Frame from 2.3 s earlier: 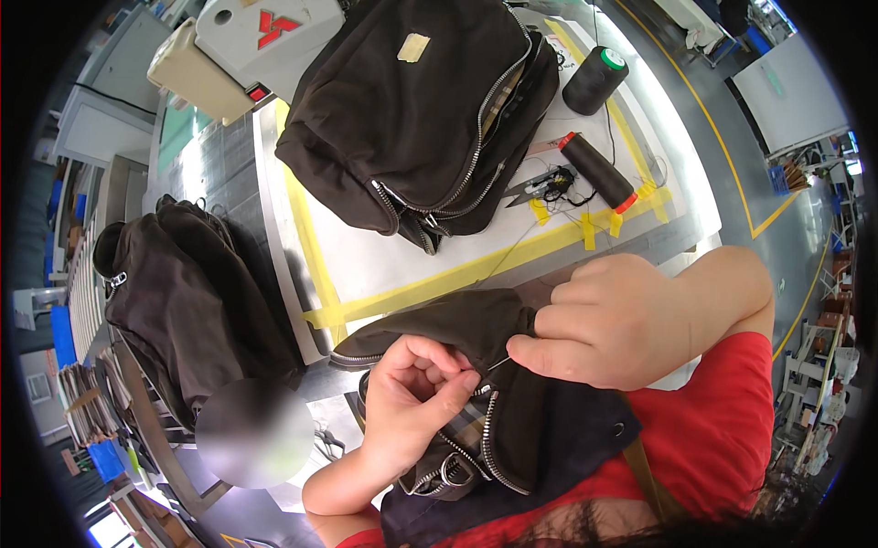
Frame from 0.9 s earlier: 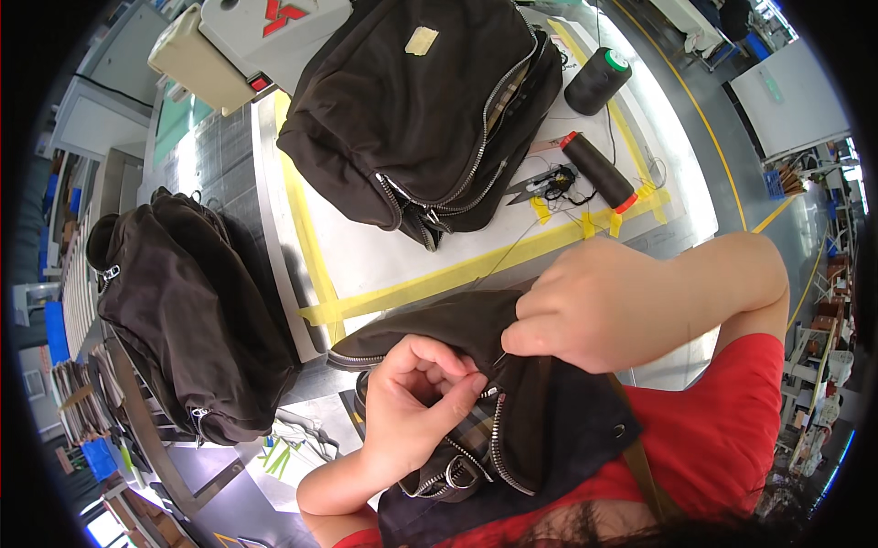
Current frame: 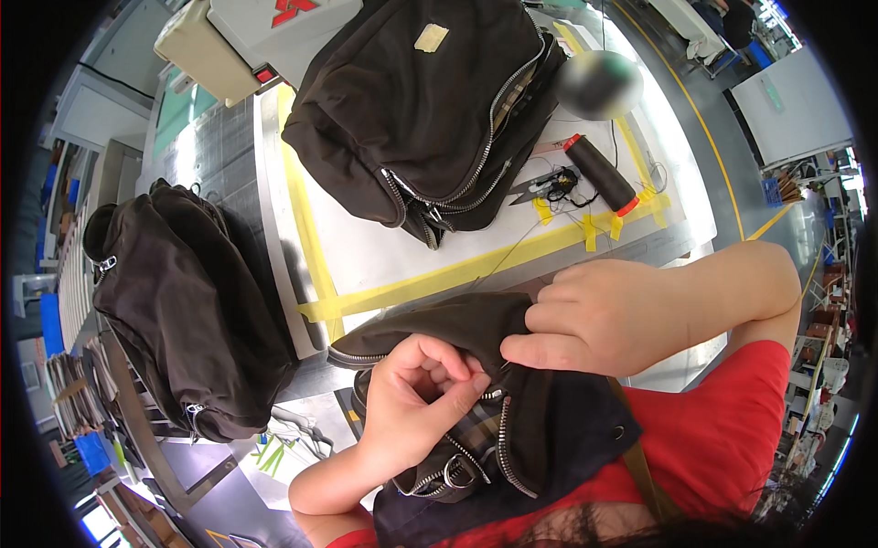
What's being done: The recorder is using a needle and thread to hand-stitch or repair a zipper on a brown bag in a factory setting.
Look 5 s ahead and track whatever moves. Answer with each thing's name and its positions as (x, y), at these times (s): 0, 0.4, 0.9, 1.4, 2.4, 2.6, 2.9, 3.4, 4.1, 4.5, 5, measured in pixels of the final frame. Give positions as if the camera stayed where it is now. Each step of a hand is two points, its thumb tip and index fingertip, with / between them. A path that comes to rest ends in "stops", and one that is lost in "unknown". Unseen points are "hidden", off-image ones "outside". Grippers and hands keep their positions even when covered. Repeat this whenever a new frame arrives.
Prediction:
sewing needle with thread: (502, 364) (511, 370) (514, 371) (510, 374) (519, 363) (515, 360) (515, 358) (514, 358) (509, 367) (512, 359) (526, 342)
left hand: (480, 383)/(459, 372) (486, 385)/(470, 373) (488, 385)/(468, 372) (490, 383)/(471, 370) (482, 376)/(463, 364) (482, 376)/(463, 364) (483, 375)/(464, 363) (483, 377)/(464, 365) (483, 372)/(475, 364) (481, 367)/(479, 353) (492, 348)/(507, 333)
right hand: (549, 351)/(516, 346) (558, 351)/(536, 345) (562, 362)/(545, 351) (555, 363)/(528, 361) (570, 348)/(537, 340) (573, 350)/(540, 342) (569, 349)/(536, 338) (573, 354)/(558, 342) (554, 354)/(529, 354) (561, 341)/(528, 346) (568, 337)/(541, 331)

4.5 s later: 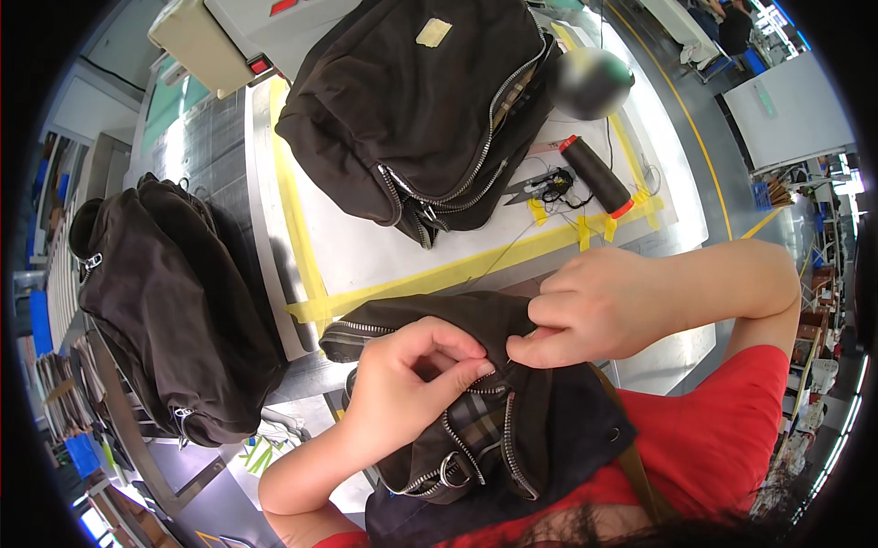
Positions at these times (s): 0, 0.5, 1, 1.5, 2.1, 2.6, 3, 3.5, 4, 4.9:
sewing needle with thread: (509, 362) (522, 345) (524, 355) (523, 367) (520, 376) (518, 367) (503, 372) (516, 376) (524, 382) (531, 375)
left hand: (476, 369)/(475, 356) (489, 350)/(505, 335) (496, 361)/(511, 352) (496, 367)/(510, 358) (494, 377)/(509, 363) (500, 372)/(511, 357) (481, 393)/(476, 383) (494, 392)/(488, 388) (497, 393)/(494, 389) (501, 392)/(498, 389)
right hand: (558, 343)/(526, 349) (564, 339)/(539, 334) (555, 345)/(536, 345) (554, 362)/(539, 358) (540, 373)/(530, 371) (533, 373)/(528, 365) (525, 371)/(516, 363) (551, 369)/(529, 366) (562, 378)/(539, 370) (577, 368)/(551, 359)

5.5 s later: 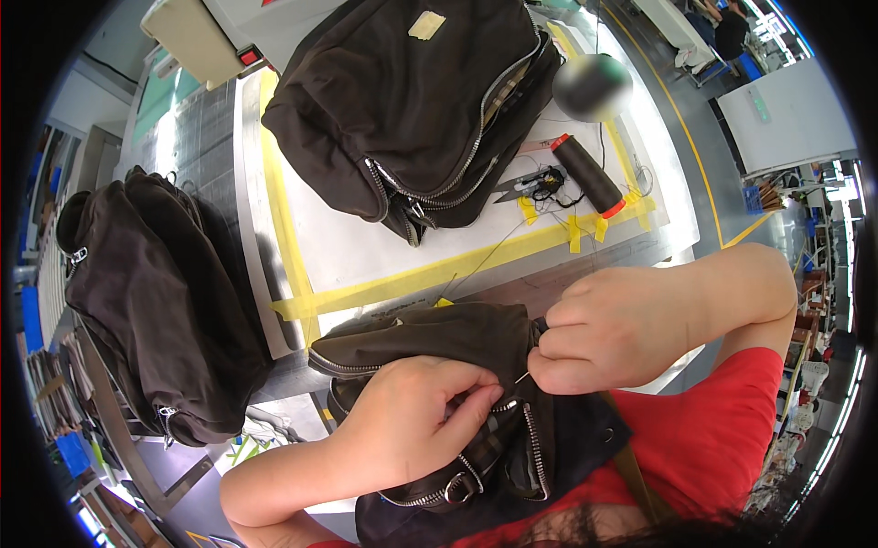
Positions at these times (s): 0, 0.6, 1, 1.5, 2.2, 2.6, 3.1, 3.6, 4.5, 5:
left hand: (486, 396)/(486, 389) (489, 397)/(486, 387) (469, 381)/(479, 359) (479, 371)/(500, 358) (485, 376)/(497, 362) (486, 379)/(500, 366) (484, 376)/(496, 366) (485, 379)/(499, 368) (492, 386)/(504, 370) (493, 388)/(506, 374)
right hand: (571, 370)/(560, 361) (575, 371)/(568, 360) (570, 363)/(549, 357) (572, 357)/(543, 355) (562, 364)/(539, 360) (563, 365)/(541, 362) (567, 363)/(543, 363) (567, 363)/(544, 363) (549, 369)/(529, 375) (544, 374)/(527, 383)

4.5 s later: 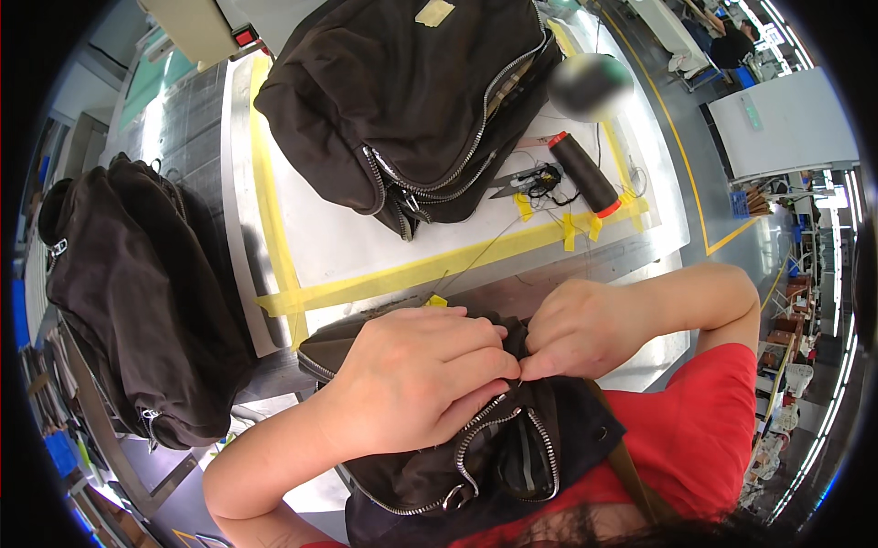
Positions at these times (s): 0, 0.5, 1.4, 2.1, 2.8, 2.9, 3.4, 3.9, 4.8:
dark brown zippered bag with plaid lining: (464, 422) (465, 426) (454, 411) (453, 408) (452, 406) (449, 405) (453, 405) (470, 378) (494, 392)
sewing needle with thread: (520, 382) (520, 388) (501, 384) (508, 386) (499, 393) (496, 393) (496, 394) hidden hidden
left hand: (490, 386)/(503, 370) (491, 389)/(505, 375) (477, 408)/(473, 392) (479, 411)/(478, 400) (474, 408)/(473, 398) (473, 406)/(472, 396) (479, 403)/(472, 398) (484, 369)/(476, 365) (482, 384)/(489, 352)
right hand: (545, 369)/(526, 376) (540, 374)/(525, 383) (522, 380)/(514, 371) (533, 367)/(530, 363) (505, 384)/(512, 376) (503, 384)/(511, 375) (503, 384)/(512, 372) (517, 372)/(510, 349) (527, 394)/(509, 365)

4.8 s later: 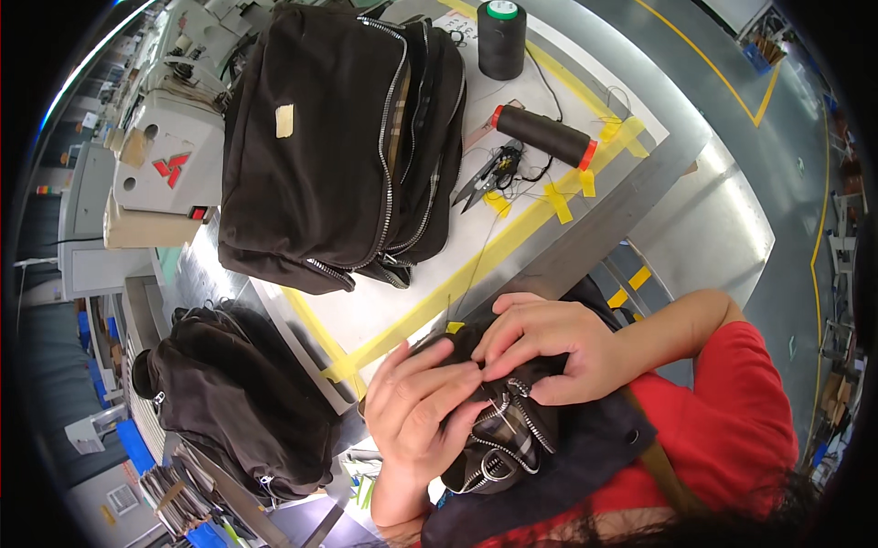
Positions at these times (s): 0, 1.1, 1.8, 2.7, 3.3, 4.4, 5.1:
dark brown zippered bag with plaid lining: (491, 408) (468, 400) (467, 394) (465, 391) (486, 391) (495, 387) (495, 387)
metal thread snips: (483, 178) (483, 178) (483, 178) (483, 178) (483, 178) (478, 190) (503, 313)
left hand: (489, 399)/(472, 376) (484, 482)/(467, 470) (473, 456)/(458, 450) (457, 375)/(434, 368) (462, 355)/(454, 343) (437, 351)/(435, 344) (431, 352)/(428, 344)
right hand: (530, 402)/(494, 383) (554, 487)/(514, 486) (559, 465)/(495, 450) (535, 487)/(512, 488) (622, 503)/(606, 522) (489, 195)/(486, 182) (511, 338)/(509, 289)

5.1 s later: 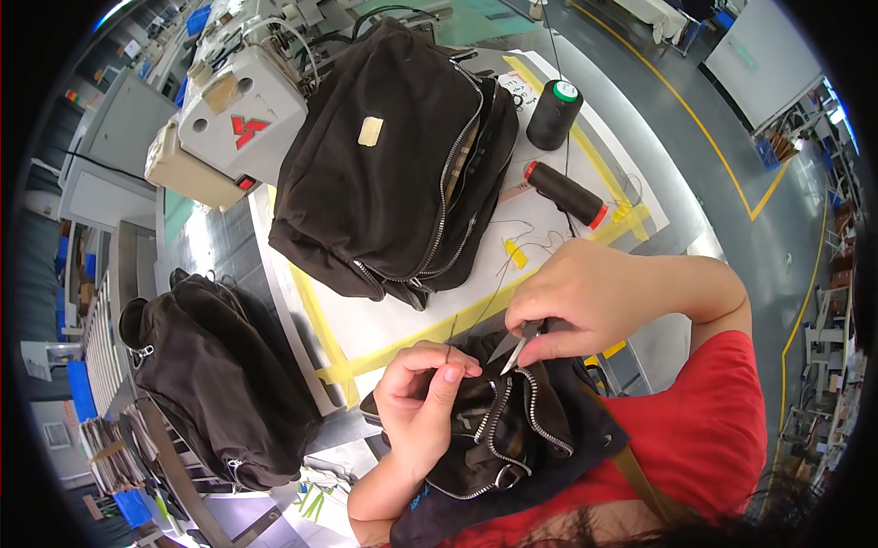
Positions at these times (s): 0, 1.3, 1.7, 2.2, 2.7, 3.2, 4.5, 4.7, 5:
dark brown zippered bag with plaid lining: (494, 418) (494, 418) (494, 418) (494, 418) (494, 418) (494, 418) (399, 449) (397, 451) (400, 444)
sewing needle with thread: (449, 351) hidden (431, 347) (505, 319) (583, 145) (569, 98) hidden hidden hidden
metal thread snips: (521, 342) (506, 356) (495, 322) (505, 255) stops
right hand: (526, 362)/(527, 325) (520, 378)/(513, 341) (509, 347)/(504, 316) (523, 341)/(508, 329) (597, 154)/(591, 148) (580, 102)/(577, 98) (442, 463)/(407, 473) (432, 459)/(398, 469) (381, 430)/(349, 425)

